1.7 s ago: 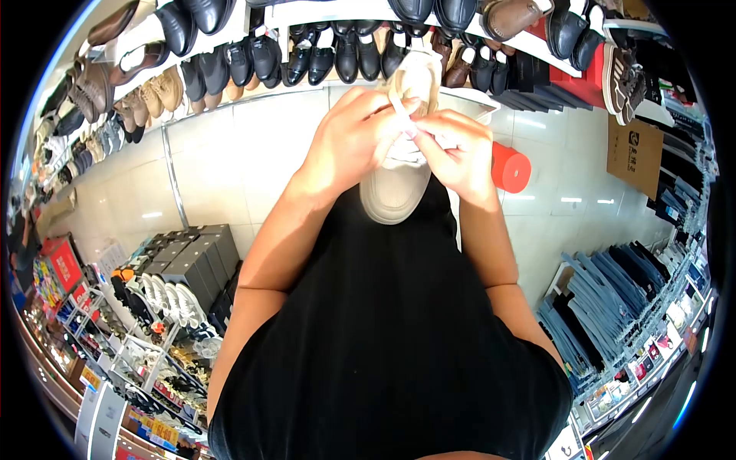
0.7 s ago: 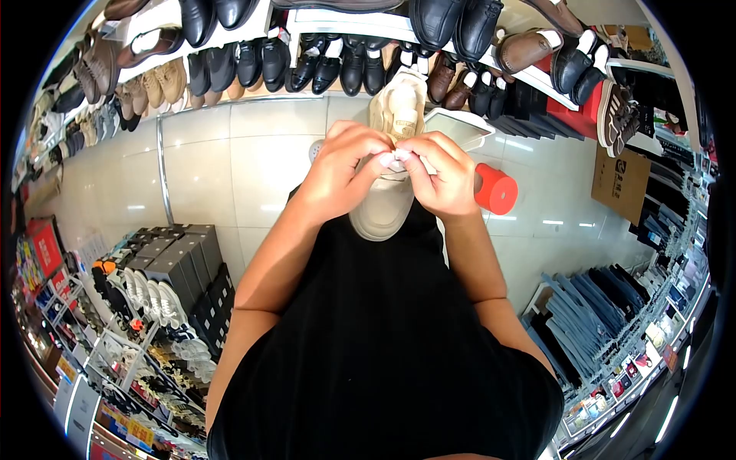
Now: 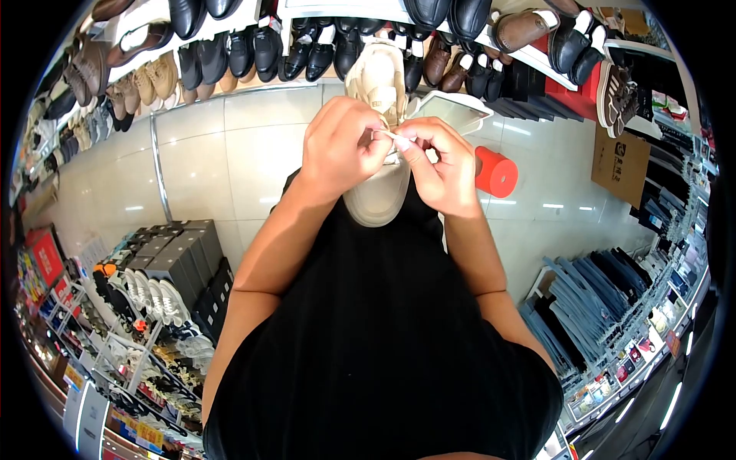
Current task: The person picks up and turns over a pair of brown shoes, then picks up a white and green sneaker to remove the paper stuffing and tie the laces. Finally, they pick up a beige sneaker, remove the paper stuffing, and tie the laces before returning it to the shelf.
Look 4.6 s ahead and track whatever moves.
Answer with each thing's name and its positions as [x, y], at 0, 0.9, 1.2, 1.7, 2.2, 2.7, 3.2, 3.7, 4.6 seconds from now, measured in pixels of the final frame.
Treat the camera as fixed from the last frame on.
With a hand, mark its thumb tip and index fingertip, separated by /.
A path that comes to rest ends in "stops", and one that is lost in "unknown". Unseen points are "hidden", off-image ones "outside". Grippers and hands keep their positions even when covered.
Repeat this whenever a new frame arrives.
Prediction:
beige lace-up sneaker: [376, 132] [401, 154] [392, 157] [371, 146] [353, 128] [338, 109] outside hidden hidden
left hand: [375, 123]/[374, 120] [394, 158]/[387, 149] [390, 167]/[382, 157] [338, 168]/[322, 170] [331, 201]/[312, 198] [256, 225]/[234, 207] [278, 172]/outside unknown
right hand: [402, 141]/[404, 134] [434, 161]/[435, 151] [444, 167]/[443, 165] [446, 142]/[457, 144] [420, 130]/[433, 105] [325, 216]/[401, 103] [364, 189]/[560, 33] unknown

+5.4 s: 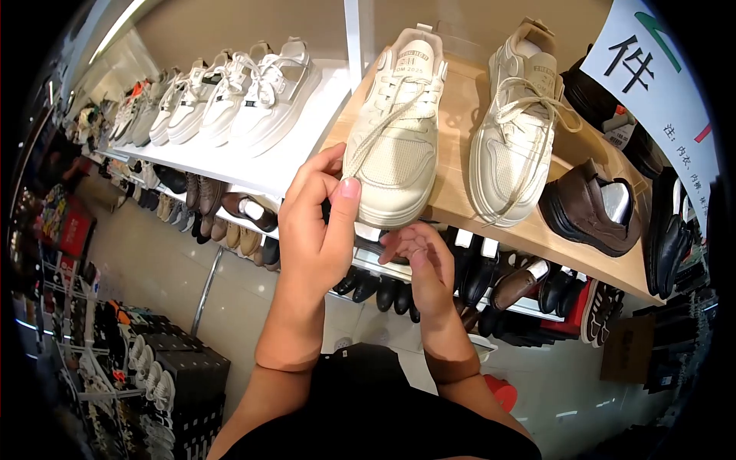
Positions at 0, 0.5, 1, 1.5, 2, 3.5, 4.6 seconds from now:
cream lace-up sneaker: [397, 129] [388, 138] [257, 254] [207, 301] [183, 304] [219, 332] [227, 344]
left hand: [360, 186]/[348, 195] [357, 289]/[334, 296] [243, 335]/[228, 252] [203, 322]/[205, 293] [187, 324]/[179, 303] [205, 344]/[211, 326] [227, 352]/[240, 340]
right hand: [414, 252]/[397, 220] [383, 256]/[383, 198] [251, 355]/[272, 297] [213, 353]/[228, 324] [198, 335]/[202, 325] [260, 309]/[274, 313] [229, 344]/[229, 340]

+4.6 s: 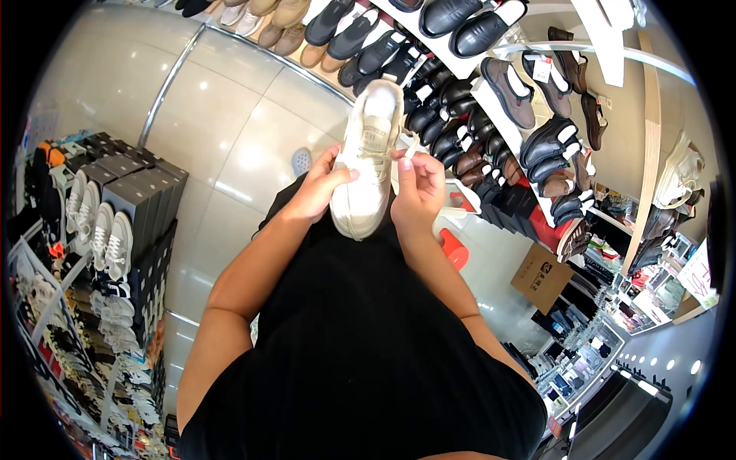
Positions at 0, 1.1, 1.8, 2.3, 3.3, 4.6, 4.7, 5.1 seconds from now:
cream lace-up sneaker: [368, 159] [374, 168] [464, 200] [501, 213] [499, 195] [472, 194] [462, 195] [431, 182]
left hand: [355, 171]/[355, 149] [347, 156]/[341, 152] [456, 188]/[461, 176] [511, 225]/[522, 225] [473, 221]/[470, 217] [466, 199]/[470, 202] [460, 197]/[464, 199] [431, 182]/[443, 176]
right hand: [400, 161]/[406, 157] [401, 176]/[406, 168] [476, 199]/[482, 198] [487, 218]/[489, 212] [502, 197]/[504, 195] [480, 200]/[480, 193] [471, 198]/[472, 191] [444, 202]/[448, 192]

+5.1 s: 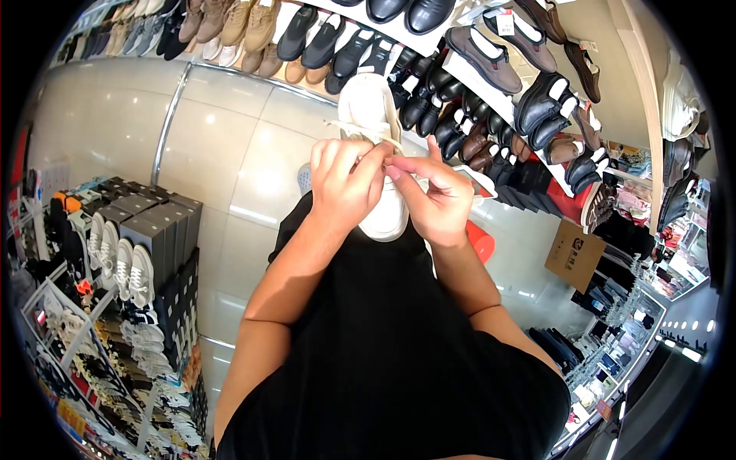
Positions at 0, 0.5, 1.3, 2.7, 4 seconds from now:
cream lace-up sneaker: [374, 156] [352, 180] [342, 209] [346, 185] [380, 160]
left hand: [379, 158]/[385, 147] [354, 180]/[353, 171] [351, 201]/[343, 193] [327, 158]/[322, 157] [341, 176]/[352, 150]
right hand: [392, 174]/[391, 163] [378, 190]/[372, 172] [361, 204]/[369, 186] [400, 193]/[403, 189] [380, 222]/[406, 177]

